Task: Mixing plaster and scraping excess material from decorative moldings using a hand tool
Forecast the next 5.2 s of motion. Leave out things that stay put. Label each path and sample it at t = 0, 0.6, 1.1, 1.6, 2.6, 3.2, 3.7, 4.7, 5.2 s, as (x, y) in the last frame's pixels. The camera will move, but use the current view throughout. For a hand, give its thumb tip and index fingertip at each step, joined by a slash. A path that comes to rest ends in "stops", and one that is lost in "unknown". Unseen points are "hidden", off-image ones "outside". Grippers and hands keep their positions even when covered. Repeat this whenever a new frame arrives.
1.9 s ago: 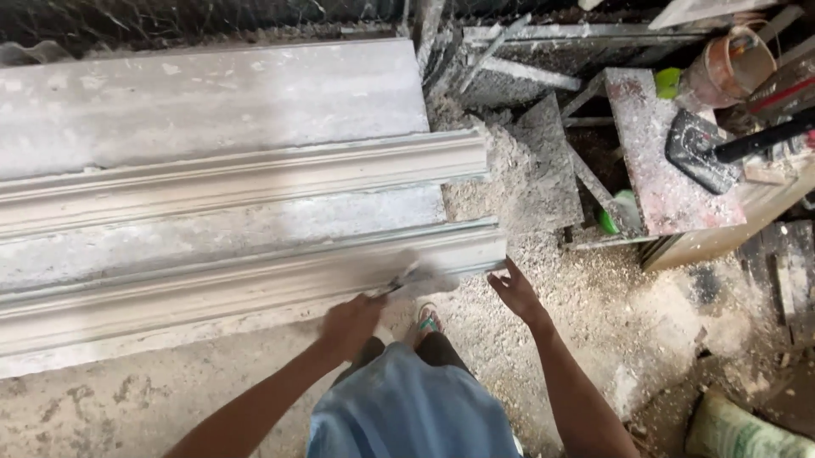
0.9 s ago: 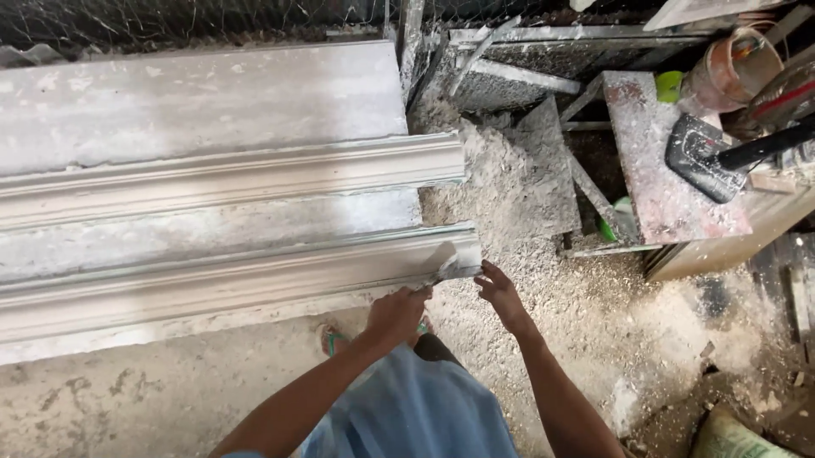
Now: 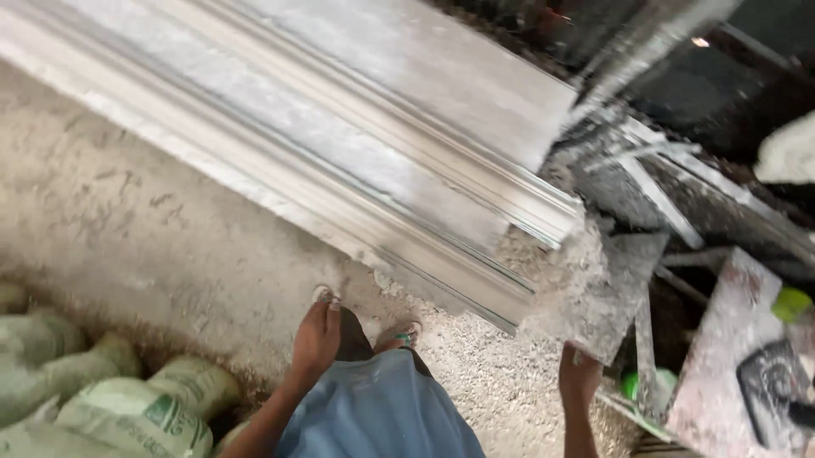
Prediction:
plaster-covered metal scraper: (325, 298) (376, 271) (415, 266) (416, 264) (343, 223) (331, 215) (263, 176) (178, 126) (136, 98)
left hand: (335, 303)/(340, 321) (388, 312)/(378, 279) (444, 303)/(422, 277) (452, 303)/(424, 273) (369, 257)/(348, 231) (361, 249)/(339, 223) (288, 209)/(268, 183) (196, 159)/(184, 135) (154, 128)/(140, 105)
right hand: (568, 343)/(571, 344) (414, 266)/(412, 238) (429, 256)/(415, 238) (422, 257)/(413, 239) (418, 262)/(412, 238) (395, 246)/(389, 229) (313, 204)/(297, 181) (299, 197)/(290, 174) (241, 158)/(237, 129)

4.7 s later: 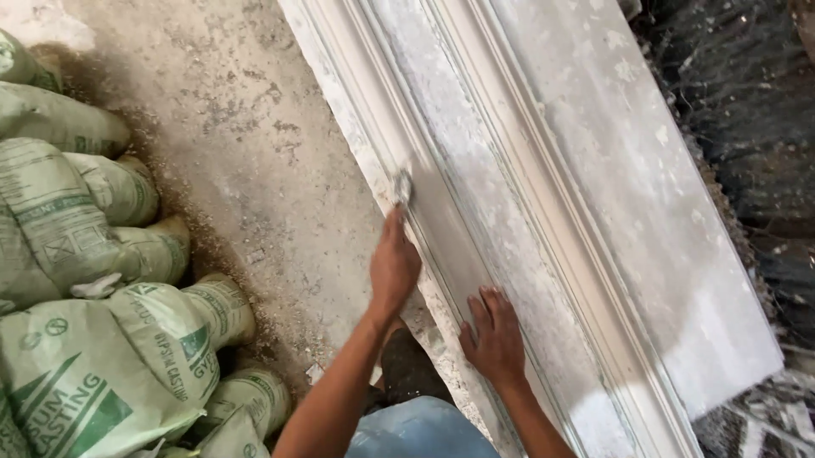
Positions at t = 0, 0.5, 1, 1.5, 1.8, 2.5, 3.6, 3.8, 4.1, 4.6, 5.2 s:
plaster-covered metal scraper: (402, 197) (376, 137) (336, 58) (310, 13) outside (304, 5) outside outside outside outside outside
left hand: (399, 240)/(402, 208) (376, 178)/(375, 147) (340, 103)/(337, 67) (319, 61)/(308, 18) (286, 1)/outside (301, 44)/(301, 20) outside outside outside outside outside
right hand: (464, 322)/(471, 298) (434, 251)/(447, 218) (374, 125)/(385, 90) (372, 121)/(380, 85) (326, 29)/outside outside outside outside outside outside outside

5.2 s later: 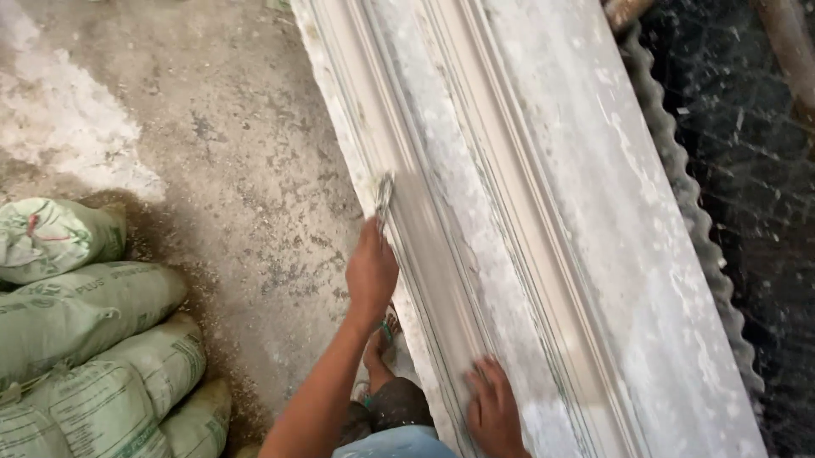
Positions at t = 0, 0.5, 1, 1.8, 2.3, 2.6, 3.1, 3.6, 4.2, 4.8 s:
plaster-covered metal scraper: (383, 204) (370, 161) (366, 151) (341, 86) (314, 12) outside outside outside outside outside
left hand: (381, 241)/(375, 219) (369, 202)/(363, 176) (367, 196)/(361, 167) (342, 129)/(336, 104) (308, 49)/(309, 37) (305, 37)/(304, 13) outside outside outside outside
right hand: (475, 393)/(469, 370) (403, 215)/(412, 186) (395, 213)/(408, 180) (350, 98)/(363, 63) (348, 89)/(358, 54) (347, 89)/(358, 54) (347, 81)/(358, 51) (349, 86)/(361, 52) outside outside

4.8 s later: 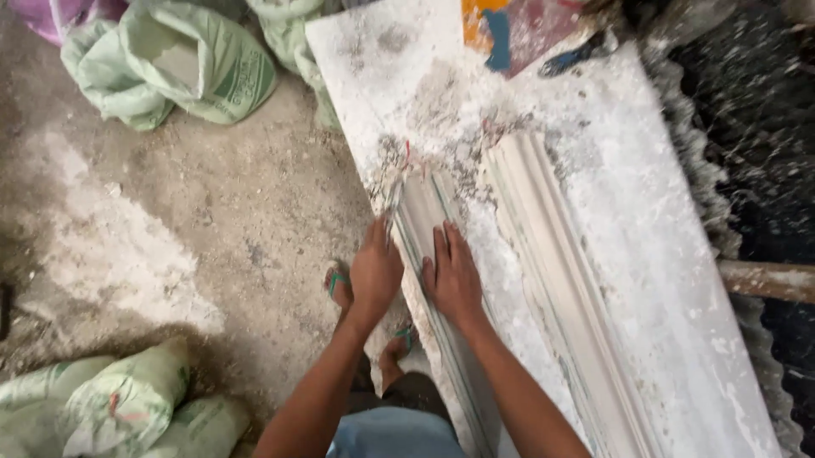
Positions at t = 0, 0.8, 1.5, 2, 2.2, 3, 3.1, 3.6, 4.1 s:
plaster-covered metal scraper: (392, 205) outside outside (417, 82) (435, 111) (453, 127) (454, 130) (477, 141) (485, 146)
left hand: (394, 240)/(386, 215) (339, 8)/(352, 3) (338, 15)/outside (394, 107)/(401, 99) (418, 134)/(420, 122) (430, 141)/(431, 137) (431, 143)/(434, 138) (447, 147)/(457, 144) (456, 151)/(468, 149)
right hand: (426, 257)/(436, 228) (425, 251)/(436, 221) (426, 244)/(436, 216) (453, 226)/(451, 212) (490, 170)/(494, 160) (489, 140)/(505, 155) (494, 127)/(506, 154) (507, 130)/(509, 156) (519, 123)/(511, 129)

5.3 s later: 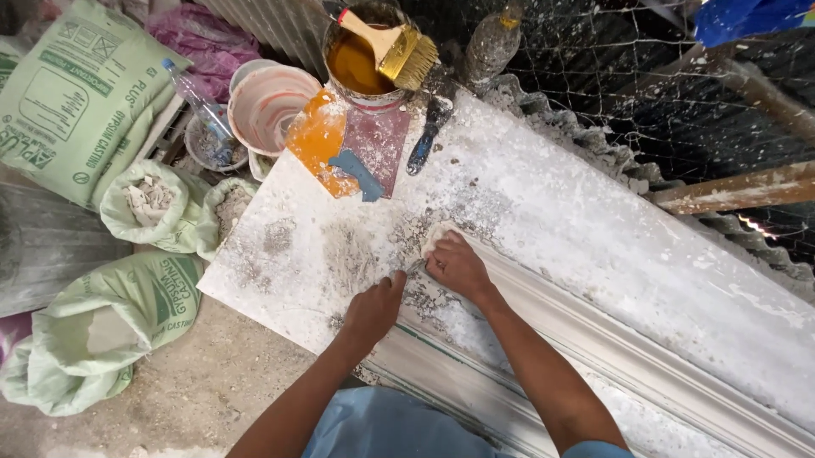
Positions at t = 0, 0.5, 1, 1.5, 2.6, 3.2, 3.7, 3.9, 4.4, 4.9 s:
plaster-covered metal scraper: (405, 274) (418, 267) (424, 248) hidden (395, 273) (415, 246) (433, 222) (475, 283) (551, 291) (492, 243)
left hand: (390, 297)/(398, 280) (396, 292)/(401, 282) (409, 269)/(409, 250) (420, 267)/(419, 258) (439, 246)/(436, 243) (415, 255)/(422, 236) (440, 252)/(425, 229) (470, 299)/(462, 284) (524, 305)/(535, 284) (448, 249)/(456, 240)
right hand: (426, 254)/(443, 269) (435, 261)/(448, 274) (443, 254)/(444, 262) (442, 260)/(449, 265) (443, 259)/(452, 264) (442, 259)/(450, 261) (469, 249)/(456, 237) (499, 332)/(494, 297) (571, 310)/(555, 290) (508, 255)/(486, 239)

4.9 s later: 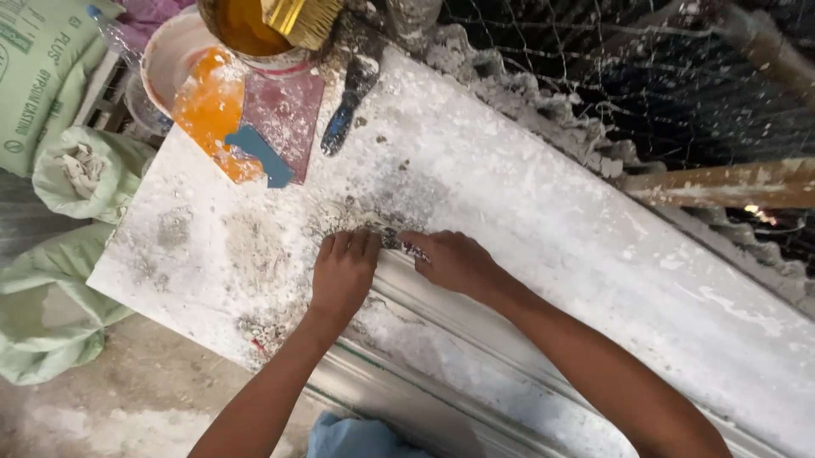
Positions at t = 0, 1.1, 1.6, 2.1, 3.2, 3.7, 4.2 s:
plaster-covered metal scraper: (405, 246) (439, 276) (533, 323) (643, 394) outside outside outside
left hand: (365, 247)/(374, 236) (395, 256)/(443, 270) (517, 314)/(531, 311) (637, 388)/(647, 381) outside outside outside
right hand: (420, 261)/(401, 239) outside/(646, 444) (612, 455)/(640, 440) (616, 451)/(647, 443) outside outside outside

